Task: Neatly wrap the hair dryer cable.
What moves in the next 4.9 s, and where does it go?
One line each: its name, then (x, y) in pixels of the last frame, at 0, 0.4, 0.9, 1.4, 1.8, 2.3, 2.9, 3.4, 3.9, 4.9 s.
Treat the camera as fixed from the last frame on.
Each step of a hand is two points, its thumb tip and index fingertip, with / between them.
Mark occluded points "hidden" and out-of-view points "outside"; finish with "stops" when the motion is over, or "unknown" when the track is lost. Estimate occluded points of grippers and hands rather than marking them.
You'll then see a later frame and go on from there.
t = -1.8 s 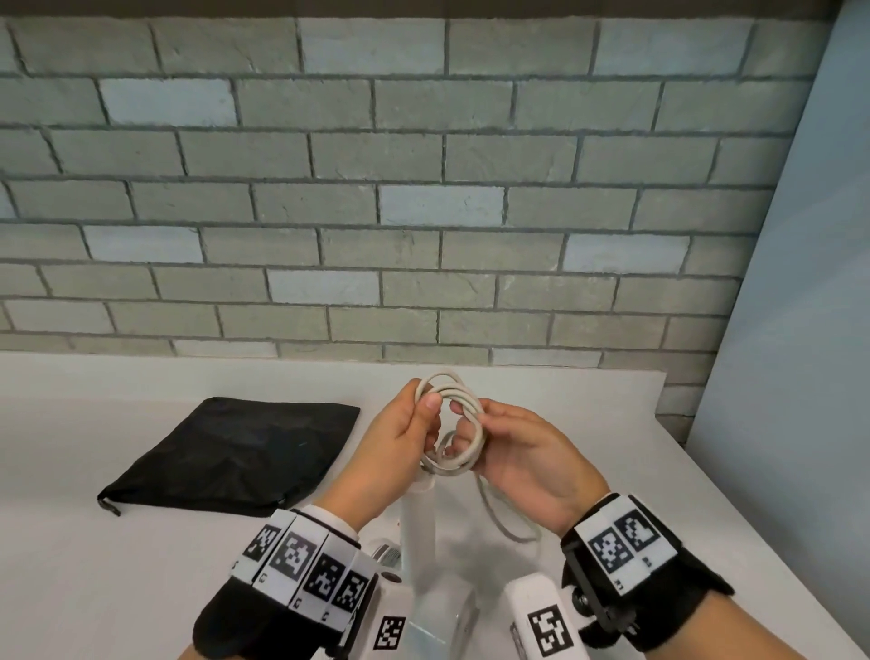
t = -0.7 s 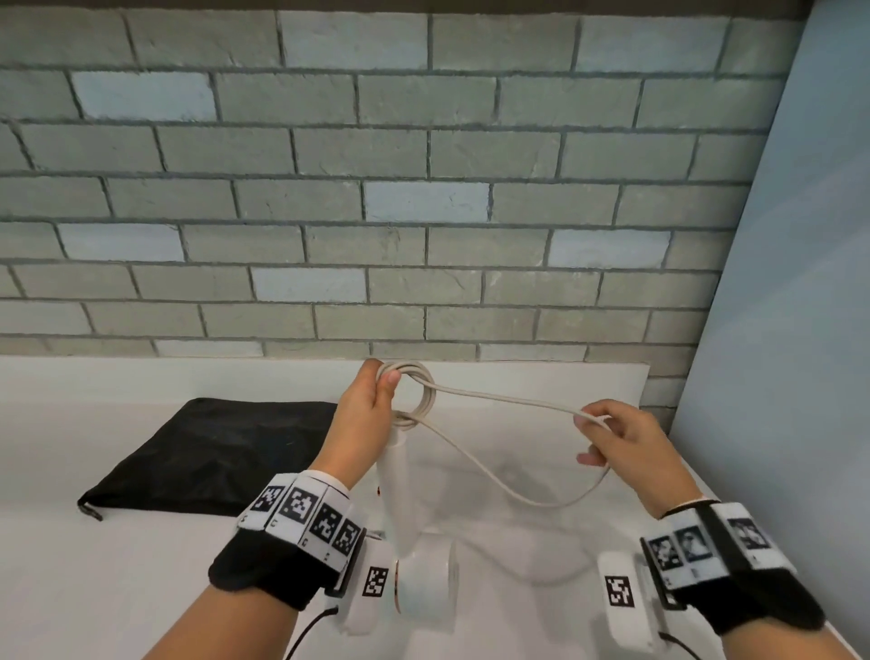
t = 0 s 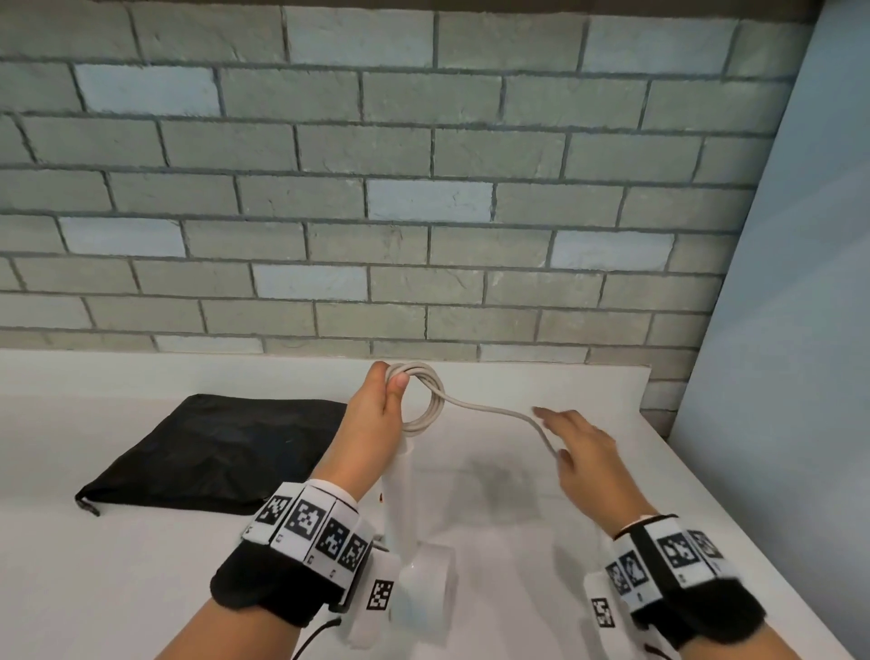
white hair dryer: (406, 547) (406, 567) (415, 573) (418, 575) (413, 548) (414, 526) (418, 534) (430, 556) (429, 560) (432, 563)
white hair dryer cable: (417, 396) (425, 414) (429, 412) (443, 410) (421, 395) (411, 381) (419, 379) (461, 418) (461, 408) (454, 411)
left hand: (404, 368)/(405, 384) (404, 380)/(411, 406) (414, 381)/(425, 403) (422, 381)/(430, 404) (394, 366)/(407, 386) (383, 356)/(394, 372) (389, 356)/(403, 382) (438, 374)/(453, 404) (441, 373)/(443, 400) (447, 403)/(453, 392)
right hand: (560, 456)/(530, 417) (478, 409)/(465, 407) (443, 413)/(431, 401) (435, 426)/(437, 397) (486, 450)/(477, 448) (542, 439)/(536, 460) (500, 468)/(472, 455) (444, 419)/(476, 433) (458, 424)/(440, 416) (464, 388)/(461, 382)

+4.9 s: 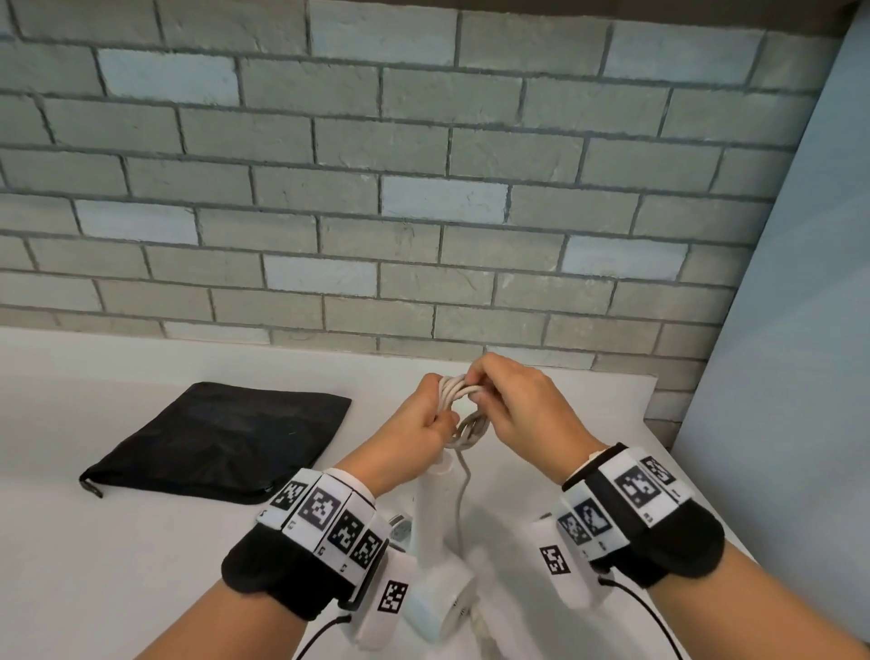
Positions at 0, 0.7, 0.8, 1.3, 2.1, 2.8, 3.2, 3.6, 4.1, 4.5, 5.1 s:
white hair dryer cable: (462, 411) (476, 413) (477, 417) (451, 410) (453, 406) (452, 412) (455, 410) (455, 410) (455, 406) (456, 407) (444, 395)
left hand: (455, 403)/(461, 392) (465, 416)/(461, 392) (464, 414)/(462, 391) (433, 397)/(435, 384) (423, 396)/(425, 390) (449, 405)/(434, 405) (451, 387)/(436, 400) (453, 390)/(443, 400) (447, 382)/(438, 393) (443, 378)/(430, 394) (428, 368)/(422, 385)
right hand: (473, 389)/(470, 382) (500, 383)/(497, 345) (496, 370)/(501, 337) (533, 386)/(585, 398) (563, 316)/(560, 333) (581, 348)/(576, 349) (492, 406)/(491, 356) (466, 420)/(469, 395) (449, 420)/(457, 385) (482, 426)/(479, 433) (536, 408)/(521, 426)

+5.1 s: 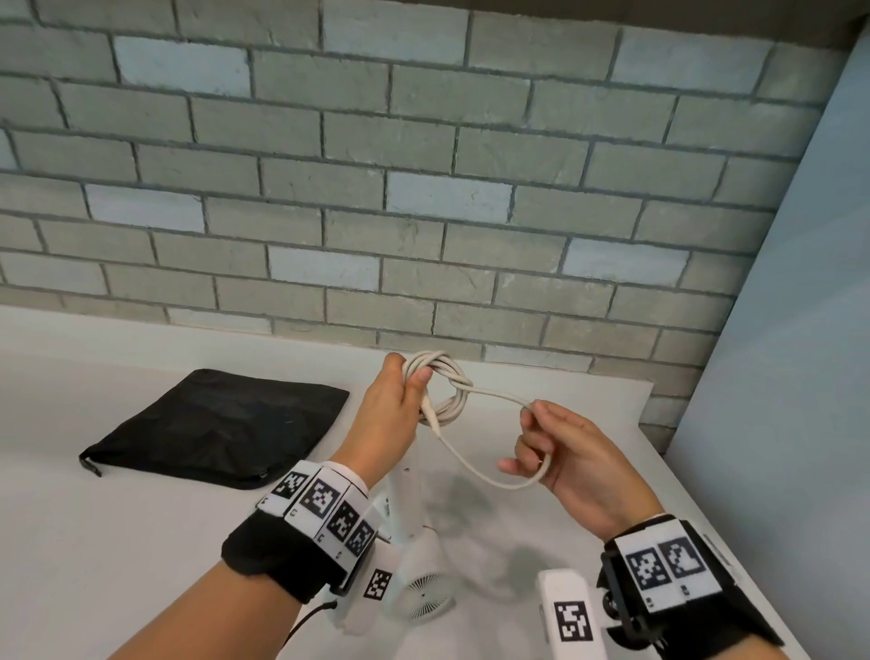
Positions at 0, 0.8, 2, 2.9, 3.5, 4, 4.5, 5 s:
white hair dryer cable: (439, 388) (451, 383) (471, 397) (467, 394) (471, 396) (464, 389) (460, 393) (475, 395)
left hand: (425, 361)/(418, 378) (434, 356)/(434, 371) (457, 364)/(459, 388) (455, 365)/(450, 386) (453, 365)/(451, 377) (449, 362)/(440, 381) (444, 365)/(445, 392) (464, 372)/(466, 385)
right hand: (528, 404)/(513, 420) (565, 385)/(554, 409) (469, 424)/(466, 428) (463, 399)/(462, 388) (482, 418)/(469, 381) (478, 409)/(473, 370) (498, 409)/(489, 393) (478, 393)/(467, 378)

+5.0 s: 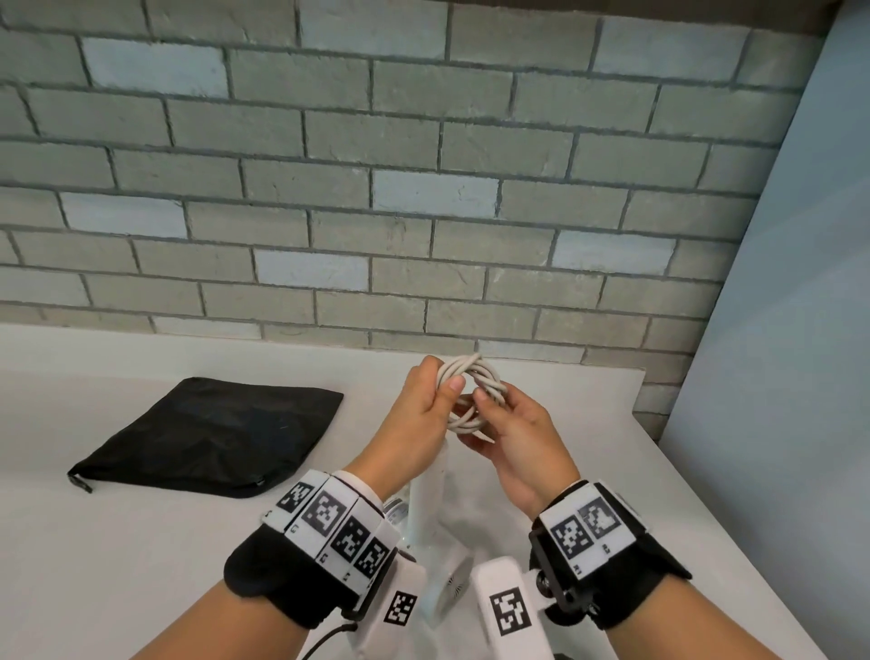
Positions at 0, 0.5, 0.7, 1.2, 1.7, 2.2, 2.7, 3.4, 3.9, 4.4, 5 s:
white hair dryer: (430, 540) (435, 544) (439, 543) (447, 528) (449, 525) (453, 540) (458, 550) (459, 550) (454, 552) stops
white hair dryer cable: (470, 392) (477, 386) (474, 391) (477, 380) (472, 369) (482, 389) (502, 399) (488, 399) (473, 397) (499, 417) (493, 407)
left hand: (459, 370)/(461, 383) (460, 365)/(464, 380) (457, 365)/(459, 380) (456, 354)/(459, 369) (448, 346)/(458, 363) (464, 362)/(477, 390) (488, 372)/(499, 382) (485, 370)/(502, 378) (471, 367)/(473, 394) (484, 378)/(474, 406) (483, 380)/(465, 394)
right hand: (473, 390)/(462, 376) (455, 394)/(447, 362) (468, 428)/(462, 362) (515, 405)/(511, 417) (538, 427)/(517, 441) (472, 438)/(483, 447) (490, 364)/(478, 397) (495, 388)/(501, 377) (485, 394)/(481, 389) (499, 368)/(495, 361) (517, 349)/(508, 362)

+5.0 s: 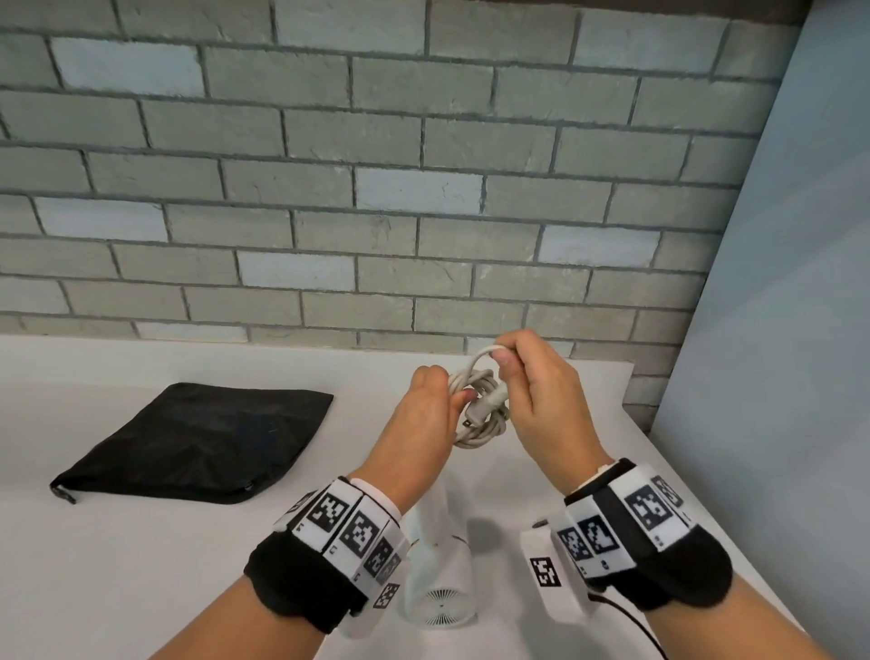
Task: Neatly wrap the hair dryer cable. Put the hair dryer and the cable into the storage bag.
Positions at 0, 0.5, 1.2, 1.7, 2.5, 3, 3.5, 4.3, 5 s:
white hair dryer: (435, 551) (433, 548) (430, 545) (432, 541) (431, 540) (406, 535) (405, 545) (467, 546) (455, 539)
white hair dryer cable: (477, 406) (470, 409) (484, 407) (484, 405) (476, 397) (437, 386) (434, 386) (364, 448) (386, 532)
left hand: (468, 379)/(450, 394) (462, 381)/(444, 399) (471, 380)/(464, 404) (473, 380)/(463, 401) (456, 368)/(443, 393) (413, 353)/(414, 388) (416, 363)/(425, 389) (351, 424)/(356, 441) (308, 469)/(291, 469)
right hand: (500, 347)/(492, 360) (503, 342)/(502, 337) (518, 350)/(507, 349) (518, 343)/(503, 347) (456, 420)/(468, 367) (491, 435)/(471, 407) (474, 450)/(472, 409) (435, 527)/(408, 478) (447, 502)/(428, 479)

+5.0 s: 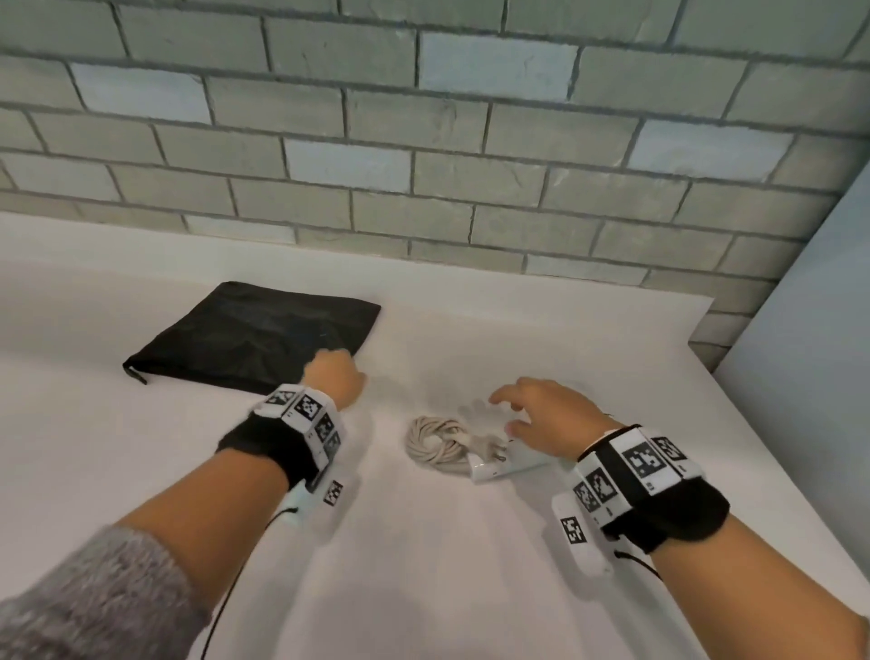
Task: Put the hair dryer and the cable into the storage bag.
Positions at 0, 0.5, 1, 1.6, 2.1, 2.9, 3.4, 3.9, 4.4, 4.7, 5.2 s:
white hair dryer: (530, 457) (536, 410) (536, 410) (538, 424) (514, 420) (322, 467) (336, 418) (372, 449) (441, 460) (434, 463) hidden
white hair dryer cable: (440, 442) (440, 442) (440, 442) (436, 439) (431, 438) (283, 453) (327, 414) hidden hidden hidden hidden
black storage bag: (256, 336) (277, 359) (288, 384) (293, 400) (290, 394) (270, 417) (310, 405) (325, 440) (380, 423) (400, 422) (434, 425)
left hand: (361, 373)/(343, 372) (345, 406)/(341, 398) (326, 421)/(340, 438) (247, 439)/(272, 444) (247, 432)/(275, 372) (258, 465)/(284, 395) (285, 457)/(324, 394) (270, 511)/(324, 471) (307, 455)/(309, 455) (316, 440)/(298, 442) (496, 454)/(490, 481)
right hand: (505, 419)/(484, 395) (420, 399)/(411, 382) (431, 374)/(421, 384) (492, 501)/(441, 434) (479, 472)/(431, 422) (344, 486)/(284, 433) (347, 436)/(326, 395) (393, 492)/(380, 454) (496, 438)/(498, 443) (493, 453)/(490, 442) (490, 454)/(492, 441)

